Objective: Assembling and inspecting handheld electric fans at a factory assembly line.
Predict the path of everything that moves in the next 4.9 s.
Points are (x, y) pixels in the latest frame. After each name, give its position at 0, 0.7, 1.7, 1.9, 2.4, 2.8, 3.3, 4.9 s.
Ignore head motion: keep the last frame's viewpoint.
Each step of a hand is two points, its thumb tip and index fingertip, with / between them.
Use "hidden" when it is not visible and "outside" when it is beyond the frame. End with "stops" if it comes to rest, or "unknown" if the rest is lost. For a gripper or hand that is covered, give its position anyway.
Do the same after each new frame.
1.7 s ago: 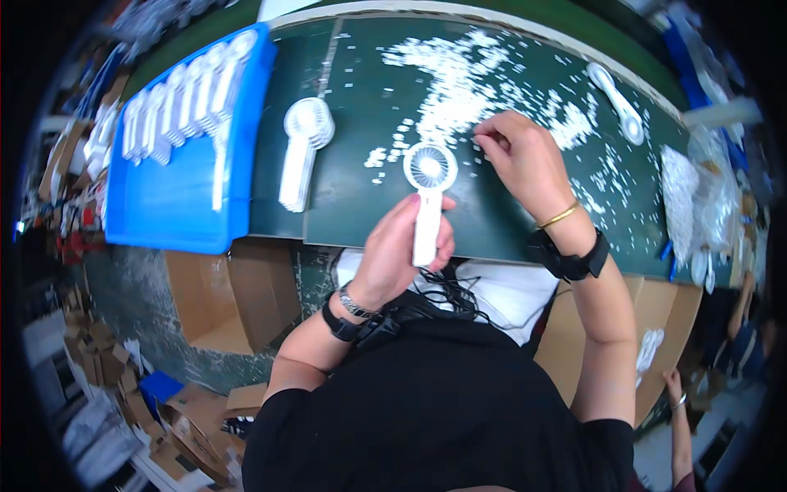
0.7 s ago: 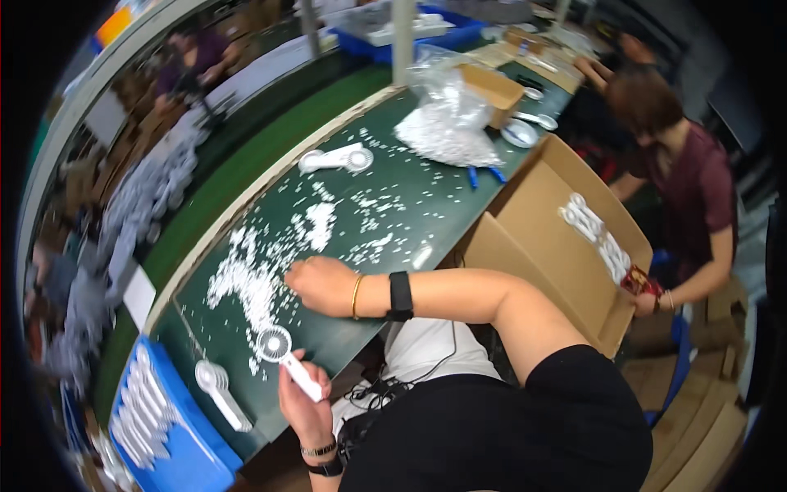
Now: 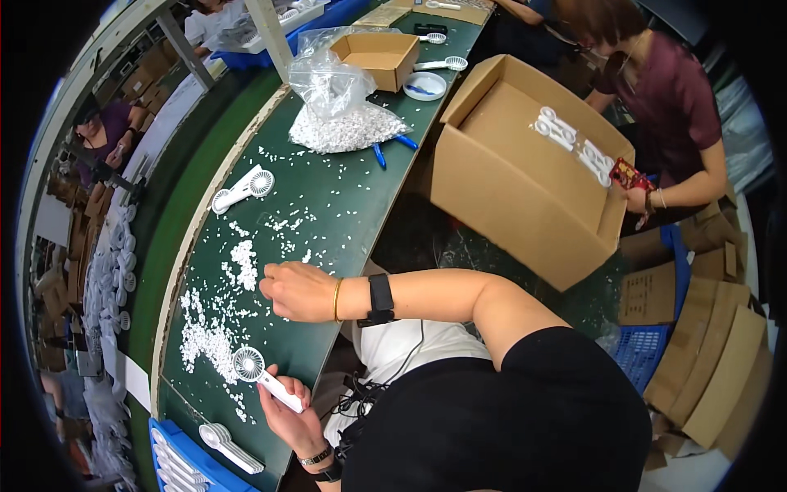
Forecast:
right hand: (280, 301)/(280, 294) (282, 292)/(286, 289) (553, 124)/(557, 118) (556, 124)/(556, 122) (547, 126)/(546, 119) (446, 143)/(442, 136) (373, 267)/(373, 264) (530, 101)/(533, 99)

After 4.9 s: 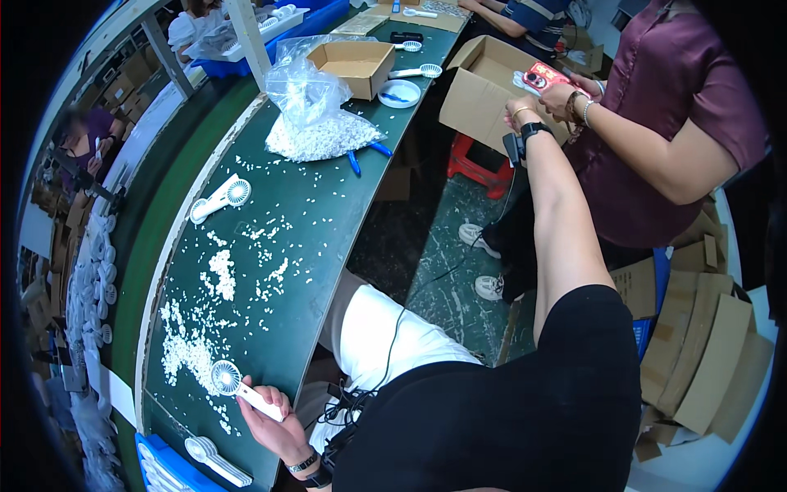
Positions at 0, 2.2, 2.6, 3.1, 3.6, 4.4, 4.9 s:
clear plastic bag of white parts: (315, 114) (315, 114) (315, 114) (292, 103) (272, 122) (272, 133) (258, 111)
right hand: (506, 106)/(509, 105) (360, 229)/(356, 210) (358, 205)/(358, 184) (308, 95)/(312, 80) (313, 78)/(306, 68) (286, 137)/(289, 130) (242, 104)/(248, 98)

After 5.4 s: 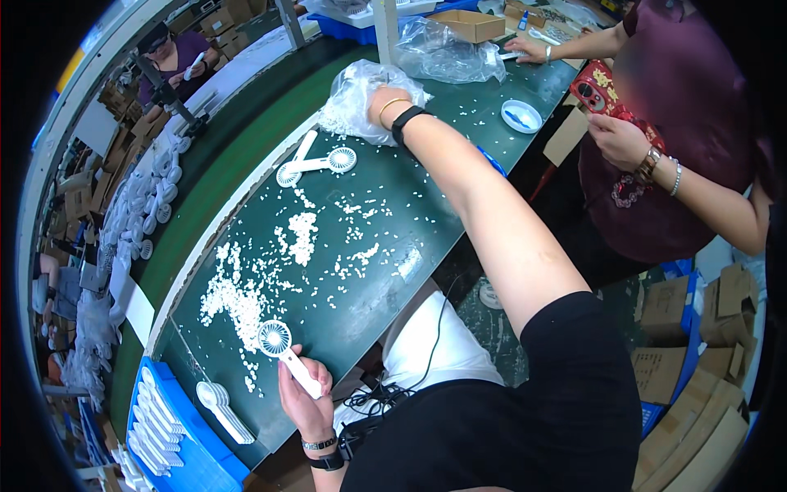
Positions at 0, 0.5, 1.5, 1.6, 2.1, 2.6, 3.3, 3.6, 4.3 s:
white handheld fan casing: (288, 355) (291, 353) (289, 384) (289, 383) (285, 391) (301, 375) (307, 368) (306, 368) (286, 377)
clear plastic bag of white parts: (365, 101) (365, 103) (359, 119) stops
small white plastic button: hidden hidden hidden hidden hidden (339, 322) (335, 347) (328, 352) (283, 272)
left hand: (278, 362)/(299, 346) (283, 359)/(302, 343) (283, 393)/(299, 375) (283, 392)/(299, 374) (280, 394)/(294, 376) (291, 385)/(312, 367) (309, 376)/(320, 358) (307, 375)/(319, 358) (278, 386)/(295, 367)
right hand: (370, 108)/(377, 101) (387, 86)/(388, 82) (272, 329)/(271, 324) (271, 331)/(270, 327) (271, 327)/(271, 321) (345, 321)/(343, 317) (338, 338)/(337, 349) (330, 344)/(331, 351) (286, 268)/(283, 261)

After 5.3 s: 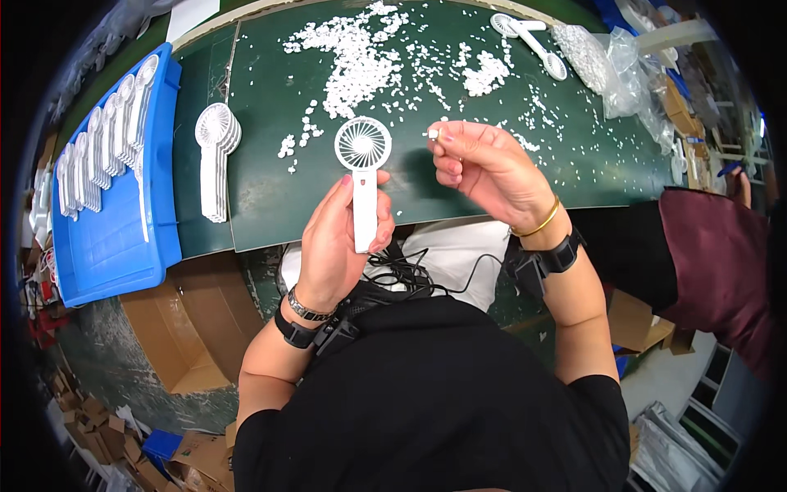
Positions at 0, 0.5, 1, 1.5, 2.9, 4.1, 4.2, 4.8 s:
white handheld fan casing: (364, 177) (361, 174) (362, 169) (363, 173) (397, 187) (411, 191) (413, 195) (393, 203)
small white plastic button: (433, 133) (411, 127) hidden hidden hidden hidden hidden hidden
small white plastic button: hidden hidden (479, 98) (473, 126) (418, 183) hidden hidden hidden
left hand: (344, 178)/(385, 177) (337, 178)/(377, 173) (338, 175)/(379, 171) (338, 178)/(378, 174) (376, 184)/(415, 187) (393, 191)/(424, 199) (394, 194)/(424, 202) (387, 228)/(385, 191)
right hand: (446, 134)/(428, 137) (417, 127)/(417, 123) (486, 100)/(486, 93) (483, 123)/(478, 117) (428, 191)/(428, 181) (413, 200)/(414, 171) (419, 184)/(439, 131) (389, 195)/(411, 133)

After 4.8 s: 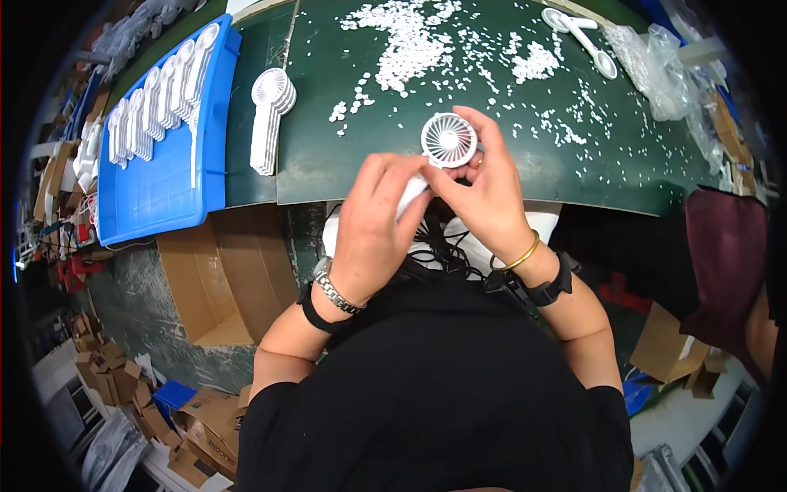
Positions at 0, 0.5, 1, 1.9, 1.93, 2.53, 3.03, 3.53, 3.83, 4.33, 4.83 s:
white handheld fan casing: (432, 166) (429, 150) (402, 161) (264, 110) (265, 108) (261, 110) (255, 121) (279, 103) stops
left hand: (426, 195)/(426, 157) (411, 187)/(411, 152) (376, 177)/(399, 160) (270, 123)/(261, 106) (271, 121)/(262, 105) (264, 121)/(253, 107) (256, 129)/(243, 115) (385, 146)/(386, 141) (413, 171)/(403, 173) (430, 156)/(420, 156) (686, 118)/(681, 112)
right hand: (432, 165)/(458, 109) (463, 157)/(465, 109) (490, 147)/(491, 115) (502, 145)/(515, 113) (503, 144)/(515, 113) (495, 146)/(503, 117) (487, 149)/(490, 125) (495, 143)/(499, 126) (486, 148)/(487, 144) (582, 164)/(584, 163) (690, 129)/(692, 135)

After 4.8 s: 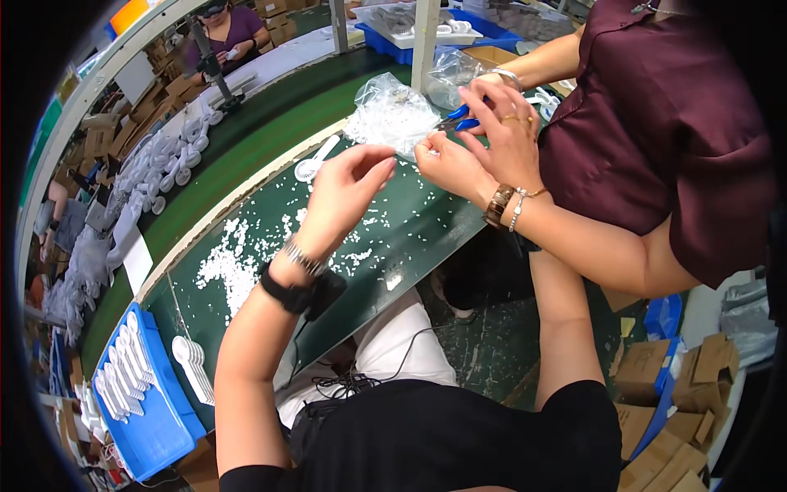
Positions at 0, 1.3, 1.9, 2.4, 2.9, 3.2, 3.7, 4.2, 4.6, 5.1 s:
blue-handled cutting pliers: (457, 119) (454, 111) (382, 219) (395, 235) (392, 236) (394, 237) (396, 238) (396, 238) (396, 236) (410, 236)
small white plastic piece with tab: hidden (402, 134) (355, 192) (359, 209) (367, 214) (369, 215) (371, 216) (372, 216) (371, 215) (371, 208)
left hand: (391, 163)/(393, 156) (396, 137)/(401, 125) (351, 196)/(353, 188) (354, 214)/(358, 205) (363, 218)/(366, 209) (363, 219)/(368, 212) (365, 220)/(369, 212) (367, 219)/(371, 212) (368, 218)/(372, 211) (368, 211)/(370, 202)
right hand: (440, 137)/(445, 138) (411, 140)/(422, 139) (372, 219)/(363, 214) (381, 245)/(372, 240) (381, 243)/(381, 225) (383, 246)/(384, 233) (385, 244)/(389, 236) (386, 245)/(390, 236) (385, 242)/(387, 241) (399, 228)/(377, 230)

